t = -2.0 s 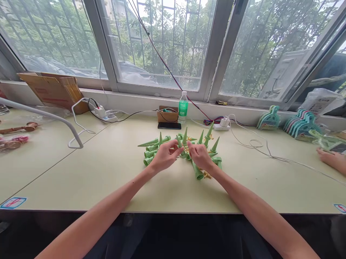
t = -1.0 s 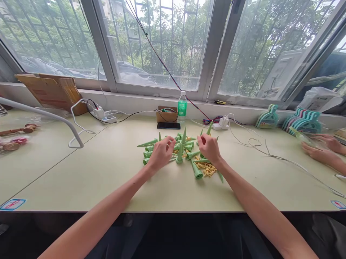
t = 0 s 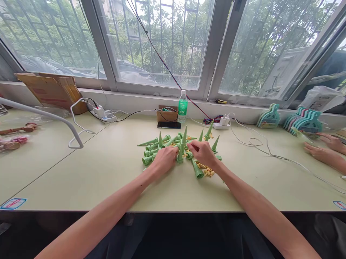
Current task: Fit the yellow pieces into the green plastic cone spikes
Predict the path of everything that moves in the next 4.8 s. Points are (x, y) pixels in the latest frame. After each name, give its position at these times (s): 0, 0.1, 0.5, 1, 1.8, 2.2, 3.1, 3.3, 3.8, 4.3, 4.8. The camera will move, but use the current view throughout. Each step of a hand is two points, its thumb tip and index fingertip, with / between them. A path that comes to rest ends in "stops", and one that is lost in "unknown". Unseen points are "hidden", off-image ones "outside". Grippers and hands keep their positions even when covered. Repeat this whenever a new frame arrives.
green plastic cone spike: (180, 155) (180, 155) (180, 155) (180, 155) (180, 155) (180, 155) (180, 155) (180, 153) (174, 144) (175, 146) (176, 146)
left hand: (174, 154)/(174, 159) (174, 155)/(174, 160) (171, 157)/(173, 163) (173, 154)/(173, 161) (177, 147)/(182, 146) (181, 153)/(188, 150) (186, 155)/(180, 158) (184, 152)/(182, 156) (181, 143)/(179, 146) (179, 140)/(180, 145) (179, 140)/(181, 144)
right hand: (188, 144)/(195, 152) (188, 145)/(195, 153) (188, 145)/(195, 153) (188, 145)/(194, 154) (188, 144)/(187, 147) (188, 145)/(188, 152) (192, 142)/(190, 141) (191, 142)/(191, 142) (189, 146)/(189, 149) (186, 149)/(185, 151) (182, 154)/(182, 154)

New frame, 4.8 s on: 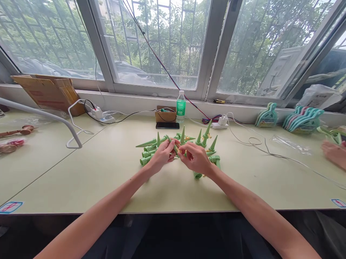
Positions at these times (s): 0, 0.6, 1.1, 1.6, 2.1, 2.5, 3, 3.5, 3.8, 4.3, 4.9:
left hand: (177, 140)/(179, 145) (176, 138)/(176, 144) (176, 140)/(175, 146) (177, 141)/(174, 148) (176, 140)/(175, 147) (177, 142)/(174, 150) (179, 144)/(172, 151) (179, 145)/(174, 152) (178, 144)/(173, 151) stops
right hand: (180, 154)/(180, 154) (181, 151)/(180, 151) (181, 149)/(181, 149) (181, 149)/(182, 150) (182, 149)/(181, 151) (181, 150)/(185, 154) (181, 149)/(187, 156) (180, 150)/(187, 158) (179, 152)/(183, 155) (179, 152)/(185, 157) (180, 152)/(187, 158)

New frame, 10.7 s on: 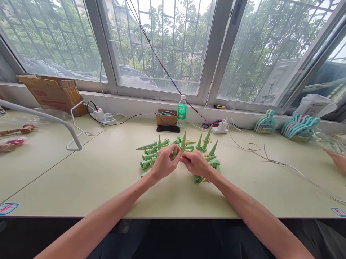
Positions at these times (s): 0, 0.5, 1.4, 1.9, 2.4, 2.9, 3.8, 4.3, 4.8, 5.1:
green plastic cone spike: (175, 153) (175, 152) (175, 155) (176, 157) (177, 159) (177, 161) (177, 161) (178, 162) (179, 162) (181, 157)
small yellow plastic piece: hidden hidden (179, 159) (178, 162) (180, 166) (179, 166) hidden hidden hidden hidden
left hand: (181, 153)/(178, 156) (180, 153)/(178, 156) (178, 145)/(178, 151) (180, 147)/(181, 153) (183, 151)/(181, 158) (183, 152)/(182, 160) (182, 149)/(180, 160) (184, 153)/(180, 163) (183, 151)/(181, 163) (176, 146)/(179, 156)
right hand: (180, 158)/(188, 163) (181, 158)/(189, 164) (176, 162)/(186, 166) (175, 166)/(185, 167) (178, 167)/(184, 169) (179, 167)/(183, 169) (178, 164)/(185, 165) (180, 161)/(186, 164) (182, 162)/(185, 165) (184, 157)/(192, 161)

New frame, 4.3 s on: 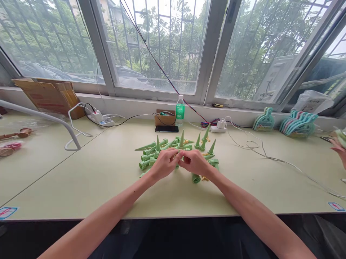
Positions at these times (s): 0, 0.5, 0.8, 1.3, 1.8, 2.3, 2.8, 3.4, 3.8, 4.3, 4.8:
green plastic cone spike: (177, 162) (178, 162) (180, 157) (180, 153) stops
left hand: (183, 153)/(179, 163) (181, 151)/(179, 163) (175, 146)/(177, 156) (176, 147)/(178, 159) (181, 162)/(188, 157) (183, 165)/(189, 158) (183, 162)/(187, 159) (183, 162)/(187, 160) (183, 162)/(187, 161) (174, 154)/(178, 154) (175, 159)/(175, 163)
right hand: (179, 161)/(185, 164) (181, 161)/(184, 164) (183, 156)/(191, 160) (193, 145)/(199, 152) (194, 143)/(200, 149) (195, 144)/(198, 148) (194, 144)/(197, 149) (195, 144)/(196, 149) (194, 145)/(195, 148) (193, 143)/(196, 148) (187, 148)/(188, 153)

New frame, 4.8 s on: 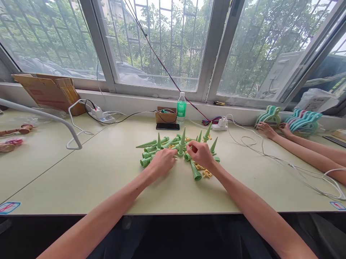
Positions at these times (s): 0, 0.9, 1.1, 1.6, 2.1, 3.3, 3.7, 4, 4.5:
left hand: (176, 156)/(176, 160) (176, 151)/(179, 152) (176, 144)/(176, 145) (183, 149)/(178, 152) (175, 143)/(174, 145) (176, 156)/(177, 159) (175, 155)/(176, 159) (174, 157)/(176, 158) (172, 155)/(177, 156)
right hand: (188, 146)/(189, 151) (185, 150)/(187, 156) (185, 150)/(187, 155) (185, 150)/(188, 156) (184, 151)/(186, 156) stops

